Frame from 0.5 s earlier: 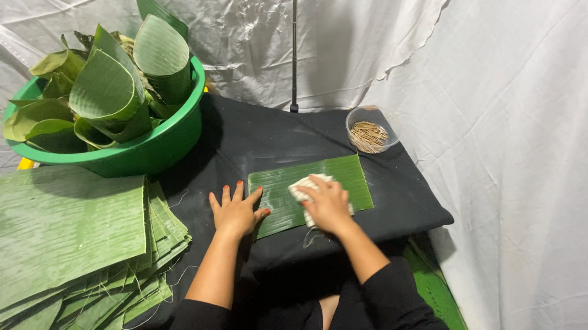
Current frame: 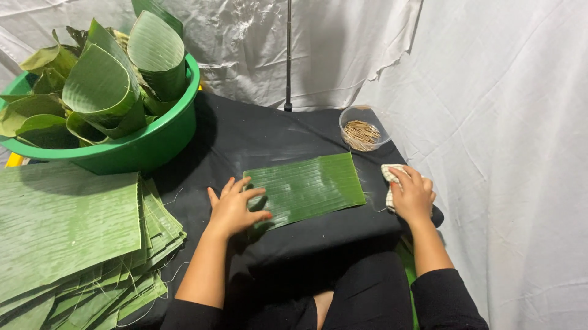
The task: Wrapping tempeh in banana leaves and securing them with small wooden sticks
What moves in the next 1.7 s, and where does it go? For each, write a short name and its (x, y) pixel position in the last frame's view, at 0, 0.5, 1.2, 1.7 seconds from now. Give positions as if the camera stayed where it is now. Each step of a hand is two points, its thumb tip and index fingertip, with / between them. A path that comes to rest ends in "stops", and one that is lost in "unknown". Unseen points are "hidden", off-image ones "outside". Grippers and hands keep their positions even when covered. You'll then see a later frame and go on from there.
white checkered cloth: (397, 185) (414, 195) stops
left hand: (269, 216)/(264, 192) (264, 235)/(264, 207) (253, 206)/(258, 202) (261, 252)/(264, 198)
right hand: (393, 185)/(390, 171) (357, 211)/(357, 193) (359, 203)/(350, 193) (372, 185)/(370, 182)

